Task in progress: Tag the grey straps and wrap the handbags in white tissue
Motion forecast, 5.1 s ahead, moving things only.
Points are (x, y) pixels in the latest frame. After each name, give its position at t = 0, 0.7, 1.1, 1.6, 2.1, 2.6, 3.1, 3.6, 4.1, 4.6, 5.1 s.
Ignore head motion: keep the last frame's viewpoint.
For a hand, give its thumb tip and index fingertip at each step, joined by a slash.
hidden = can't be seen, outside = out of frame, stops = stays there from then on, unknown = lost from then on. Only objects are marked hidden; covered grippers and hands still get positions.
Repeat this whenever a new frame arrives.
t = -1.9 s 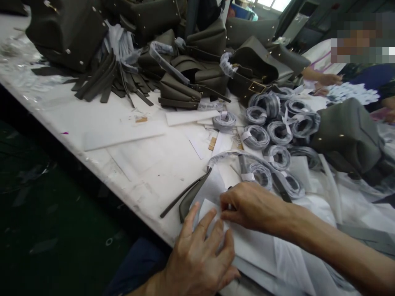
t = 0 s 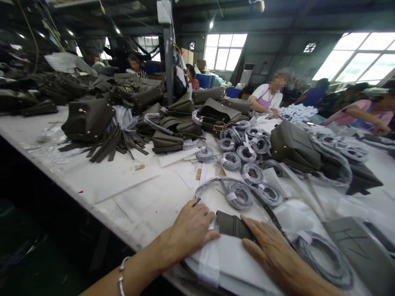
olive handbag wrapped in white tissue: (233, 251) (217, 218) (196, 211) stops
brown hang tag with string: (199, 173) (199, 173) (199, 173) (198, 176) (197, 177) (195, 178) (193, 186) (192, 185) (202, 188) (198, 192) (200, 191)
left hand: (219, 235)/(214, 220) (204, 186)/(202, 190) (198, 173)/(198, 180) (194, 168)/(194, 173) (191, 164)/(193, 167) (199, 167)/(199, 172) (195, 164)/(194, 169) (195, 163)/(196, 168) (197, 167)/(201, 169) (200, 171)/(200, 176) (198, 170)/(198, 175)
right hand: (245, 243)/(241, 221) (227, 178)/(225, 182) (216, 170)/(215, 172) (213, 165)/(213, 168) (199, 174)/(199, 176) (199, 157)/(203, 158) (198, 175)/(202, 176) (199, 170)/(203, 176) (199, 169)/(205, 175) (202, 168)/(208, 173) (199, 173)/(200, 177)

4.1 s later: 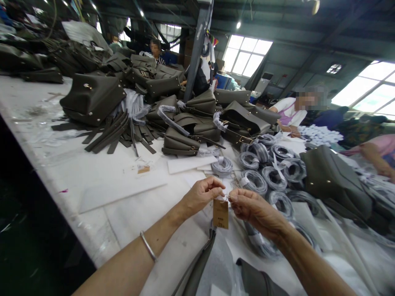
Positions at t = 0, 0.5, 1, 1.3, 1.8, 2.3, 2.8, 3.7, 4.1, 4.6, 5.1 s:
brown hang tag with string: (220, 214) (214, 217) (216, 216) (212, 207) (218, 217) (229, 218) hidden hidden hidden hidden hidden
left hand: (224, 190)/(225, 191) (229, 198)/(224, 201) (224, 194)/(221, 199) (226, 194)/(221, 195) (230, 202)/(224, 203) (225, 198)/(223, 203) (211, 221)/(220, 217) (214, 208)/(213, 212) (217, 203)/(216, 207) (218, 203)/(224, 201) (222, 217)/(225, 209)
right hand: (231, 196)/(234, 203) (231, 192)/(234, 199) (223, 196)/(221, 200) (227, 194)/(226, 198) (241, 196)/(239, 196) (263, 185)/(260, 186) (239, 228)/(237, 233) (226, 233)/(226, 229) (236, 223)/(235, 224) (225, 209)/(226, 209) (220, 205)/(220, 201)

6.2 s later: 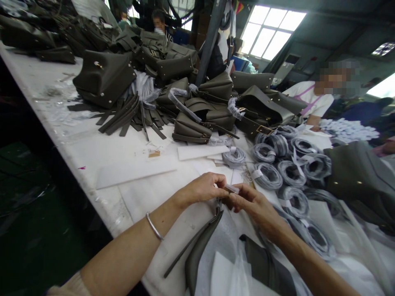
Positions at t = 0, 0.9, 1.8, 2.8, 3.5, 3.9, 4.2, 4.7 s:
olive handbag wrapped in white tissue: (244, 263) (244, 263) (244, 263) (244, 263) (244, 263) (244, 263) (244, 263) outside
coiled grey strap: hidden hidden hidden hidden hidden hidden (283, 293) (275, 284)
left hand: (229, 196)/(224, 194) (233, 189)/(224, 184) (217, 214)/(220, 204) (238, 214)/(239, 212) (242, 218)/(240, 215) (236, 216)/(238, 217) (237, 214)/(234, 215) (236, 221)/(231, 217)
right hand: (231, 196)/(230, 196) (240, 201)/(241, 211) (234, 208)/(230, 202) (271, 234)/(273, 229) (267, 226)/(266, 221) (293, 240)/(291, 234) (268, 285)/(265, 281) (271, 257)/(260, 239)

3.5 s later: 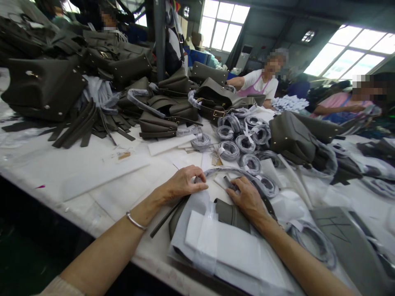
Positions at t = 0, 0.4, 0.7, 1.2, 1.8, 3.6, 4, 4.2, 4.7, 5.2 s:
olive handbag wrapped in white tissue: (225, 240) (225, 240) (225, 240) (225, 253) (220, 237) (211, 230) stops
coiled grey strap: hidden hidden (222, 217) (225, 219) (214, 184) hidden hidden hidden (214, 202) (210, 192)
narrow white paper strip: (177, 163) (177, 163) (177, 163) (177, 163) (177, 163) (177, 163) (175, 165) (174, 165) (184, 154) (222, 171)
left hand: (206, 186)/(204, 184) (203, 187)/(204, 187) (204, 185)/(202, 186) (204, 190)/(200, 189) (203, 173)/(210, 173) unknown
right hand: (230, 188)/(230, 185) (237, 187)/(237, 184) (221, 220)/(219, 219) (228, 205)/(221, 196) (220, 176)/(215, 169) (183, 177)/(183, 172) (186, 177)/(183, 171) (186, 178)/(183, 173) (193, 158)/(191, 155) (228, 173)/(230, 173)

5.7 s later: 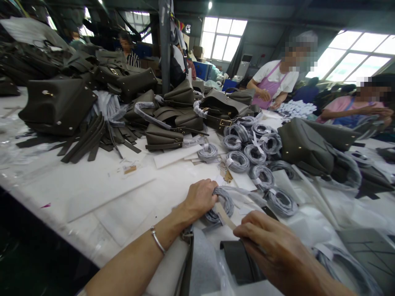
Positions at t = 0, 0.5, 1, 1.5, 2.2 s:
coiled grey strap: (218, 206) (219, 206) (219, 210) (220, 215) (222, 214)
narrow white paper strip: (225, 216) (220, 208) (218, 210) hidden hidden
left hand: (215, 195)/(216, 192) (215, 195)/(217, 192) (216, 197)/(218, 194) (219, 201)/(220, 199) (214, 188)/(216, 191)
right hand: (246, 235)/(235, 240) (226, 221)/(224, 233) (225, 208)/(223, 214) (225, 198)/(223, 200) (229, 198)/(230, 207)

